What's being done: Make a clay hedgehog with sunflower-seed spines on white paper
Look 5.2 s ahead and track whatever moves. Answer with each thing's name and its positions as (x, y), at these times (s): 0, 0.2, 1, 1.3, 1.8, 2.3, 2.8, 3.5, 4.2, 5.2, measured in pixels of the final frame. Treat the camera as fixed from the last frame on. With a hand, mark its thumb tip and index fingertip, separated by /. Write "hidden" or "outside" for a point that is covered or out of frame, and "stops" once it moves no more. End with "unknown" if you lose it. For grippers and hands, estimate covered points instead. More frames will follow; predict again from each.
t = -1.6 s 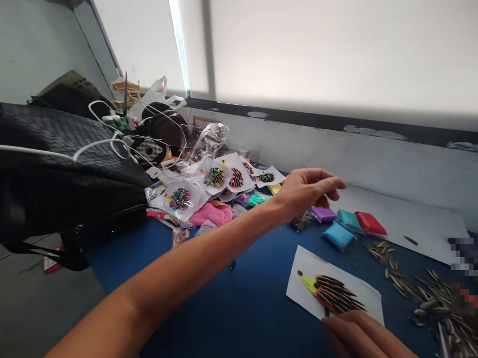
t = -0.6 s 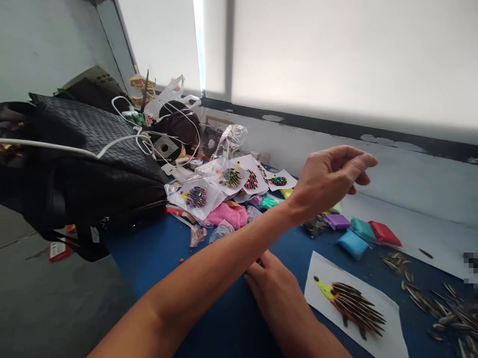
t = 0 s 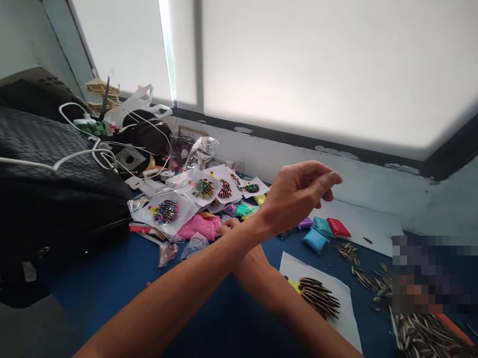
purple clay packet: (305, 223) (305, 223) (305, 223) (305, 223) (301, 222) (306, 206) (323, 224) (324, 240) (323, 260) (321, 259)
light blue clay packet: (315, 241) (315, 241) (315, 241) (315, 241) (322, 245) (319, 242) (331, 243) stops
left hand: (342, 177)/(344, 187) (333, 184)/(332, 194) (294, 232)/(310, 225) (300, 227)/(304, 227) (293, 224)/(295, 224) (300, 208)/(305, 204) (327, 225)/(322, 224) (334, 234)/(319, 223) (339, 257)/(325, 249) (339, 263)/(325, 250)
right hand: (215, 241)/(219, 240) (240, 242)/(237, 252) (342, 241)/(330, 233) (323, 235)/(321, 224) (322, 236)/(322, 228) (322, 250)/(320, 245) (341, 232)/(326, 232) (345, 261)/(337, 267) (337, 268)/(329, 273) (337, 270)/(326, 273)

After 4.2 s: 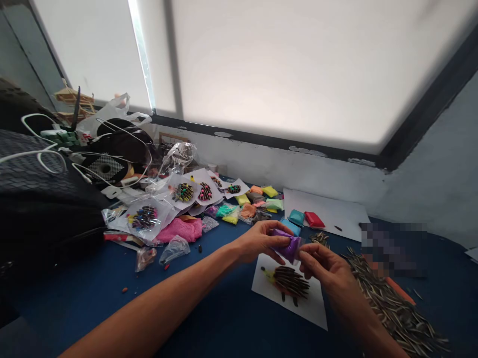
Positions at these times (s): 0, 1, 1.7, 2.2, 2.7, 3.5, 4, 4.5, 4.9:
purple clay packet: (288, 245) (287, 244) (305, 244) (305, 246) (305, 241) (304, 241) (310, 246) stops
left hand: (299, 240)/(292, 236) (301, 245)/(292, 237) (302, 235)/(295, 227) (307, 260)/(305, 253) (302, 246)/(304, 249) (306, 251)/(302, 255) (305, 254)/(302, 258) (307, 250)/(303, 256) (301, 262)/(306, 266)
right hand: (299, 250)/(296, 256) (299, 252)/(294, 257) (309, 243)/(312, 262) (304, 246)/(306, 270) (302, 250)/(302, 261) (305, 248)/(306, 257) (309, 252)/(316, 273) (312, 251)/(313, 269) (308, 248)/(311, 270)

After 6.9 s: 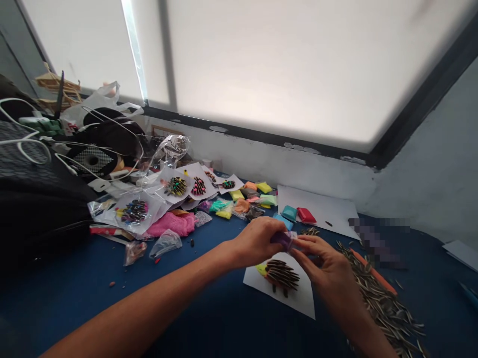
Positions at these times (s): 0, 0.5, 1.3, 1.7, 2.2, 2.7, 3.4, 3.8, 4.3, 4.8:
purple clay packet: (285, 240) (286, 242) (282, 244) (281, 234) (272, 235) (256, 225) stops
left hand: (283, 246)/(283, 243) (286, 249)/(292, 245) (303, 249)/(293, 251) (298, 235)/(292, 237) (294, 235)/(283, 240) (272, 213)/(271, 221) (267, 207)/(269, 216) (270, 210)/(270, 218) (269, 211)/(269, 217) (270, 212)/(267, 217)
right hand: (291, 247)/(285, 243) (292, 246)/(288, 245) (298, 244)/(294, 246) (312, 233)/(310, 234) (296, 239)/(304, 244) (292, 240)/(290, 240) (293, 247)/(295, 248) (292, 253)/(292, 255) (286, 252)/(289, 259) (278, 255)/(277, 257)

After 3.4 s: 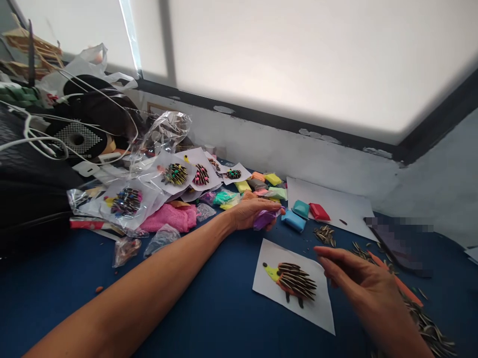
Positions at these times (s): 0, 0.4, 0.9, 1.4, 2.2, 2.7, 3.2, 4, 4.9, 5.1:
purple clay packet: (265, 219) (267, 220) (267, 221) (268, 220) (269, 224) (288, 246) (295, 256) (300, 261) (271, 224) (270, 223)
left hand: (282, 204)/(283, 214) (285, 207)/(284, 217) (285, 209)/(283, 216) (286, 211)/(281, 215) (289, 214)/(285, 219) (313, 254)/(311, 251) (321, 254)/(306, 263) (331, 268)/(327, 269) (286, 217)/(285, 218) (286, 216)/(285, 217)
right hand: (318, 257)/(316, 255) (314, 263)/(311, 261) (306, 261)/(307, 266) (296, 262)/(291, 262) (307, 259)/(304, 257) (317, 259)/(313, 245) (315, 262)/(313, 260) (325, 268)/(325, 277) (325, 259)/(316, 261) (327, 266)/(325, 280)

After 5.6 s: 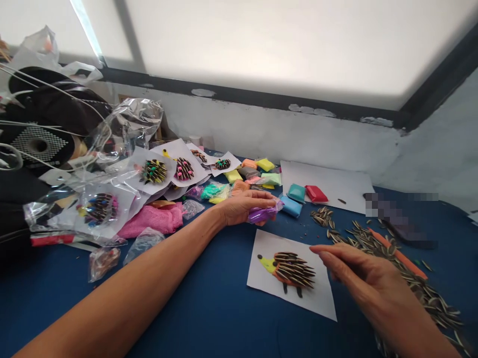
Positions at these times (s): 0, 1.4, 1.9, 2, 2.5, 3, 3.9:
right hand: (320, 252)/(311, 256) (306, 258)/(302, 263) (308, 258)/(298, 258) (308, 258)/(297, 255) (313, 261)/(304, 262) (312, 264)/(304, 263) (314, 268)/(307, 272)

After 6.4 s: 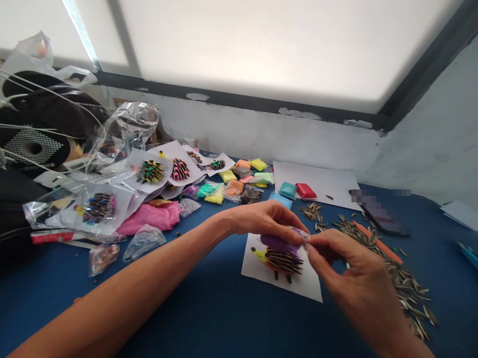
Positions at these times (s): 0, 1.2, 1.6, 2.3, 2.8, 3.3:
purple clay packet: (282, 240) (252, 205) stops
left hand: (306, 242)/(314, 243) (265, 195)/(268, 196) stops
right hand: (305, 245)/(304, 250) (302, 240)/(296, 238) (299, 246)/(296, 250) (294, 253)/(289, 254) (290, 258)/(285, 259) (289, 256)/(289, 260)

